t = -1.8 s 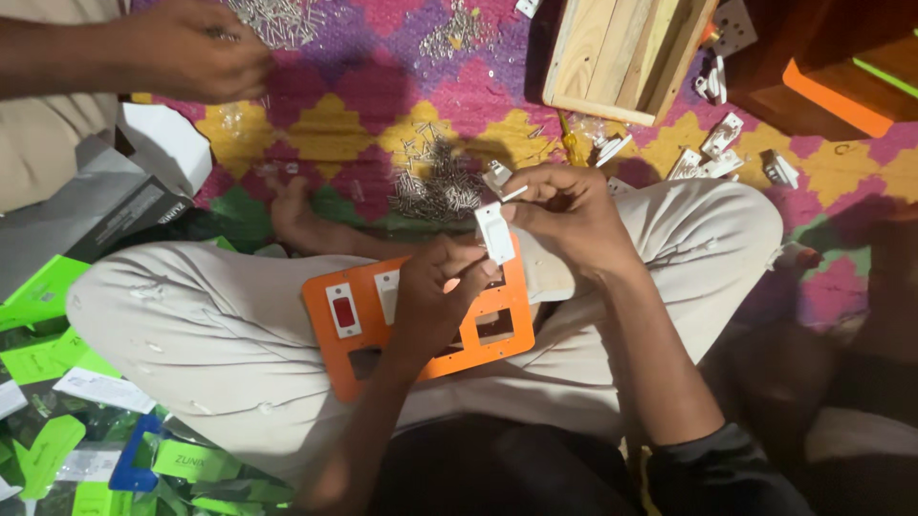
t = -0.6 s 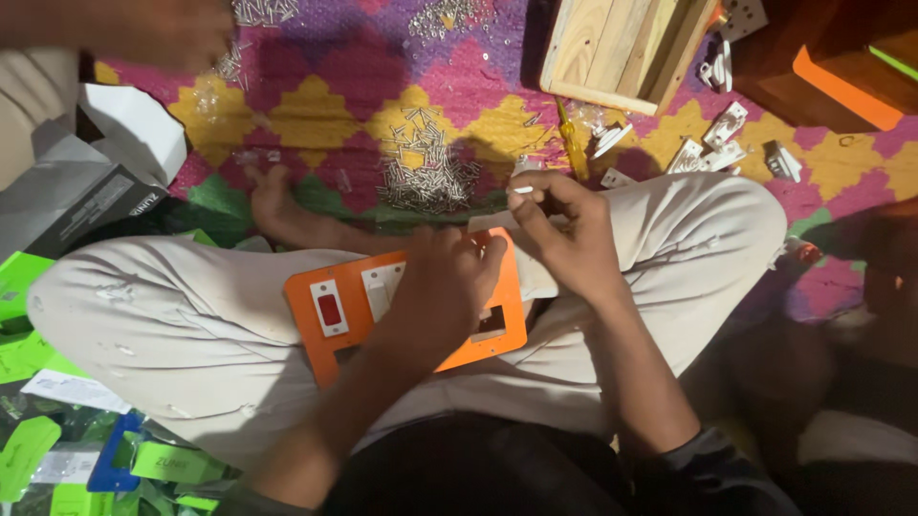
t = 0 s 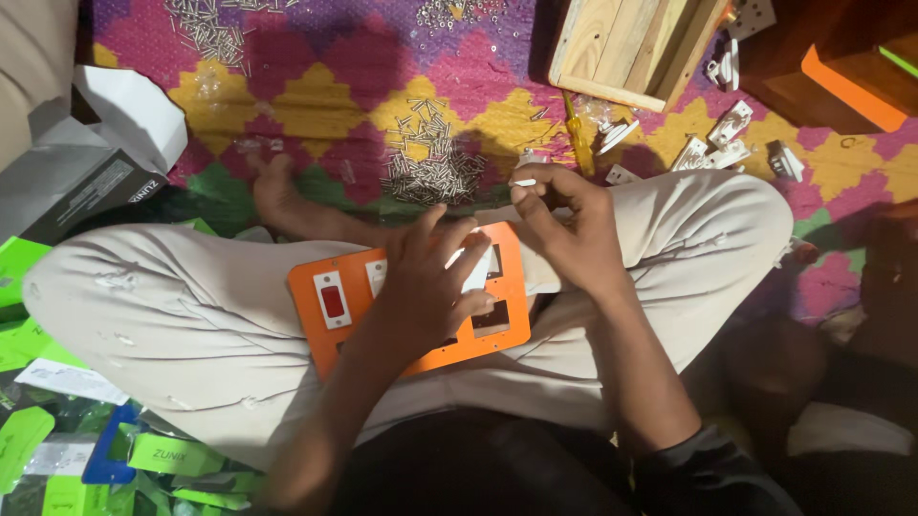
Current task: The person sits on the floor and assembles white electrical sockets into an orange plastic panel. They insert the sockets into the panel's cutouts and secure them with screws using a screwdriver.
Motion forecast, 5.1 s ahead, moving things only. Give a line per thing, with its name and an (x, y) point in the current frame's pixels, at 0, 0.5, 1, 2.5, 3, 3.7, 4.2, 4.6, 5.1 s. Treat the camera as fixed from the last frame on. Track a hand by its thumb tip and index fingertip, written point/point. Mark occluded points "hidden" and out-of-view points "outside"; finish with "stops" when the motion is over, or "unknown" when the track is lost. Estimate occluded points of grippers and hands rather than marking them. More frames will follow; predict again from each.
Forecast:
orange plastic panel: (410, 305) (412, 306) (413, 307) (410, 304) (411, 305) (412, 307) (415, 311) (419, 310) (305, 293)
white rectangular switch: (473, 265) (487, 254) (486, 255) (479, 266) (480, 264) (481, 269) (485, 271) (489, 272) (332, 209)
left hand: (490, 304)/(485, 239) (493, 285)/(479, 220) (485, 262)/(472, 227) (488, 311)/(461, 227) (482, 291)/(464, 237) (481, 295)/(467, 241) (501, 333)/(477, 239) (465, 351)/(476, 246) (291, 371)/(319, 179)
right hand: (518, 196)/(516, 182) (526, 185)/(525, 174) (462, 177)/(447, 156) (508, 207)/(506, 203) (490, 242)/(487, 233) (482, 251)/(482, 238) (489, 213)/(485, 204) (511, 48)/(506, 41) (456, 49)/(456, 41)

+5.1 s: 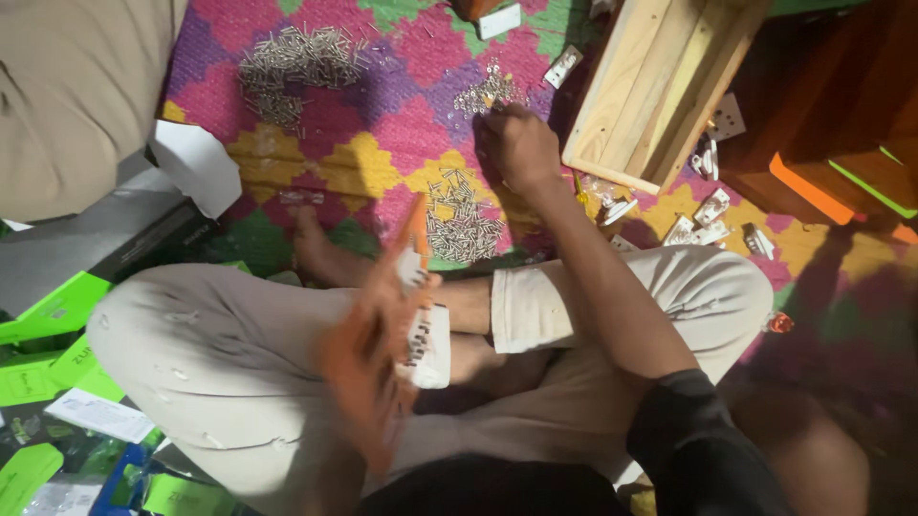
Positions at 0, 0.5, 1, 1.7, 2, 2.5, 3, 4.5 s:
orange plastic panel: (382, 338) (375, 314) (374, 319) (374, 320) (379, 319) (387, 313) (386, 310) (420, 316)
white rectangular switch: (410, 267) (396, 248) (394, 256) (395, 257) (400, 256) (408, 252) (407, 247) (445, 251)
left hand: (383, 407)/(387, 239) (323, 319)/(407, 221) (264, 337)/(313, 164) (261, 355)/(321, 180) (274, 348)/(348, 185) (297, 326)/(397, 219) (294, 321)/(395, 222) (386, 274)/(451, 235)
right hand: (481, 129)/(482, 122) (493, 139)/(493, 145) (458, 234)/(448, 237) (462, 255)/(456, 250) (480, 242)/(473, 263) (486, 248)/(456, 247) (508, 249)/(463, 239) (500, 245)/(491, 234)

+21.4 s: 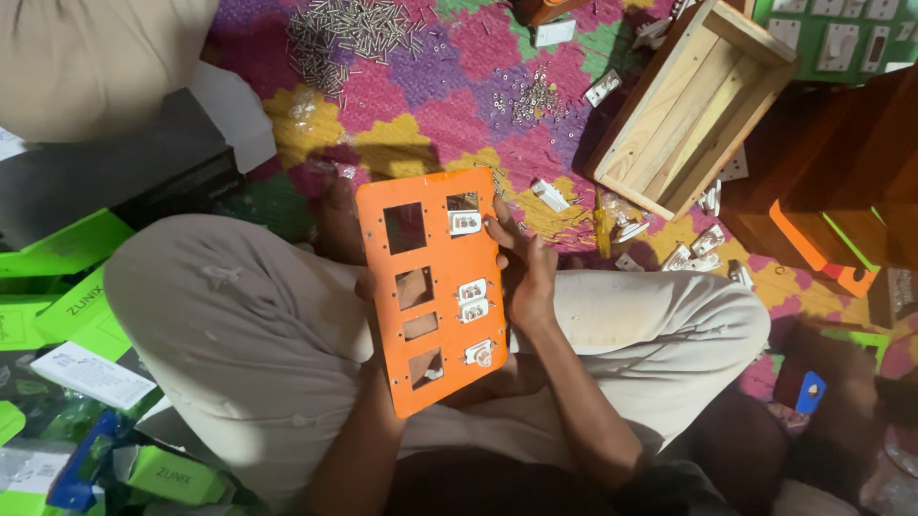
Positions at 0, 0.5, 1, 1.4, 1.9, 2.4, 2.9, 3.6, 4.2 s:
orange plastic panel: (436, 287) (434, 285) (437, 291) (456, 293) (465, 300) (438, 293) (487, 290) (450, 295) (453, 309)
white rectangular switch: hidden hidden (462, 225) (486, 234) (494, 238) (465, 225) (527, 242) (510, 272) (515, 283)
right hand: (540, 233)/(491, 223) (526, 248)/(485, 212) (520, 241)/(478, 195) (516, 220)/(516, 183) (509, 233)/(502, 250) (534, 232)/(529, 220) (521, 180)/(523, 176) (516, 234)/(509, 234) (525, 249)/(509, 253)

